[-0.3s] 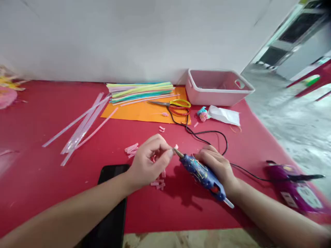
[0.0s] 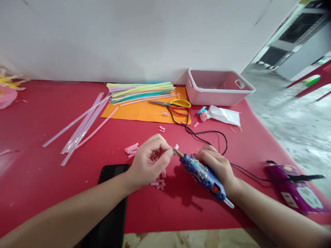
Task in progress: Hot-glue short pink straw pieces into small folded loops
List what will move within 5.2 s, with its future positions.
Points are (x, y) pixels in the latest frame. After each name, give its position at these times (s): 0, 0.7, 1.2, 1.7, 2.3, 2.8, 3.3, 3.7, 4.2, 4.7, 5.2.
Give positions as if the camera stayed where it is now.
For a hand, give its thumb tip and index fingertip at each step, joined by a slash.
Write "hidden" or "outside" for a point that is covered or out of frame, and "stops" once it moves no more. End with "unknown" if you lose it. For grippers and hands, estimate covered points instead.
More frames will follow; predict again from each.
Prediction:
left hand: (170, 151)/(168, 161) (171, 148)/(173, 156) (171, 149)/(174, 153) (170, 149)/(174, 153) (172, 151)/(174, 156) (171, 152)/(173, 159) stops

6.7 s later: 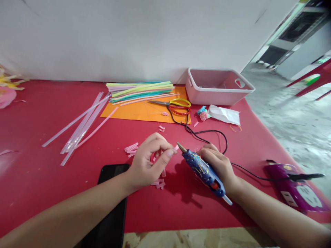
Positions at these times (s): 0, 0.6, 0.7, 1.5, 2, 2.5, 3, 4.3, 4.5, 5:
blue hot glue gun: (204, 172) (204, 172) (203, 173) (202, 176) (205, 172) (204, 175) hidden (192, 147) stops
short pink straw piece: (176, 148) (175, 148) (175, 149) (176, 147) (176, 147) (177, 146) (188, 164) (190, 175) (191, 173) (190, 178)
left hand: (172, 151)/(173, 157) (172, 151)/(172, 157) (172, 151)/(173, 157) (171, 150)/(171, 158) (171, 151)/(173, 156) (172, 150)/(175, 154) (180, 163)/(186, 166) (183, 172)/(189, 173) (189, 179)/(191, 173) (187, 176)/(188, 179)

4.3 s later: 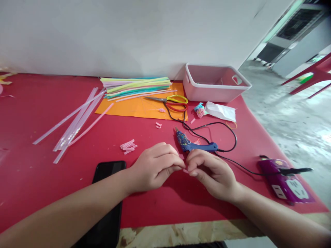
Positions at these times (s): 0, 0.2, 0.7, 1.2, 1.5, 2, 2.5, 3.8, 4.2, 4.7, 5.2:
blue hot glue gun: (188, 143) (188, 143) (188, 143) (188, 143) (188, 143) (188, 143) (188, 147) (191, 170) (190, 171) (191, 172) (192, 173)
short pink straw piece: (186, 171) (187, 169) (185, 174) (186, 175) (185, 176) (186, 175) (175, 145) (173, 147) (175, 148) (175, 148) (175, 151)
left hand: (179, 168)/(185, 169) (184, 175)/(186, 169) (183, 172)/(184, 175) (183, 172)/(182, 175) (182, 171)/(183, 178) (180, 169)/(182, 176) (169, 146)/(170, 149) (173, 147)/(167, 151) (172, 148)/(168, 151) (172, 148)/(168, 152) (173, 151)/(168, 155)
right hand: (190, 171)/(190, 175) (190, 168)/(190, 172) (186, 176)/(186, 176) (188, 177)/(187, 175) (188, 175)/(188, 179) (192, 173)/(188, 175) (201, 143)/(195, 142) (189, 168)/(189, 161) (189, 167)/(189, 162) (189, 165)/(190, 162) (190, 168)/(191, 165)

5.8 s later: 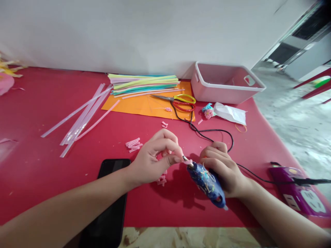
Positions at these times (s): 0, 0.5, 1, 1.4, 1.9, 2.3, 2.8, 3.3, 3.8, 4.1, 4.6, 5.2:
blue hot glue gun: (206, 184) (218, 191) (222, 193) (223, 192) (228, 187) (230, 171) (233, 153) (232, 154) (230, 155) (236, 152) (243, 182) (238, 186)
short pink straw piece: (188, 162) (190, 171) (191, 173) (190, 172) (191, 168) (192, 166) (192, 165) (192, 170) (193, 173) (195, 167) (192, 172) (190, 176)
left hand: (185, 158)/(180, 161) (190, 166)/(182, 170) (190, 167)/(182, 172) (190, 167)/(182, 172) (184, 160)/(185, 168) (179, 159)/(188, 164) (183, 162)/(187, 163) (182, 163)/(187, 168) (182, 165)/(188, 171) (188, 162)/(186, 164) (189, 164)/(184, 181) (187, 173)/(184, 188)
right hand: (201, 176)/(200, 171) (208, 182)/(204, 178) (210, 180)/(205, 178) (210, 178)/(206, 177) (213, 174)/(210, 173) unknown

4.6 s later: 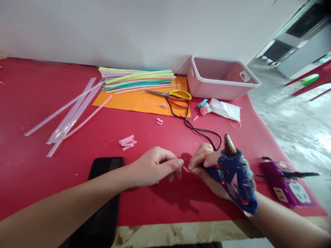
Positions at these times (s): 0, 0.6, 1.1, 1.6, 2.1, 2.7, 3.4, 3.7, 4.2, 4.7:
blue hot glue gun: (236, 178) (231, 182) (229, 180) (223, 135) (218, 129) (213, 134) (203, 156) stops
short pink straw piece: (186, 169) (184, 173) (183, 175) (176, 151) (170, 140) (166, 132) stops
left hand: (183, 161)/(178, 178) (181, 171)/(178, 186) (182, 174)/(176, 181) (173, 154)/(168, 159) (168, 144)/(165, 151) (165, 134)/(168, 143) (167, 137)/(170, 145) stops
right hand: (191, 167)/(193, 171) (189, 169)/(191, 176) (189, 173)/(190, 175) (198, 149)/(200, 149) (202, 146)/(202, 140) (205, 155)/(198, 147) (198, 163)/(195, 160) stops

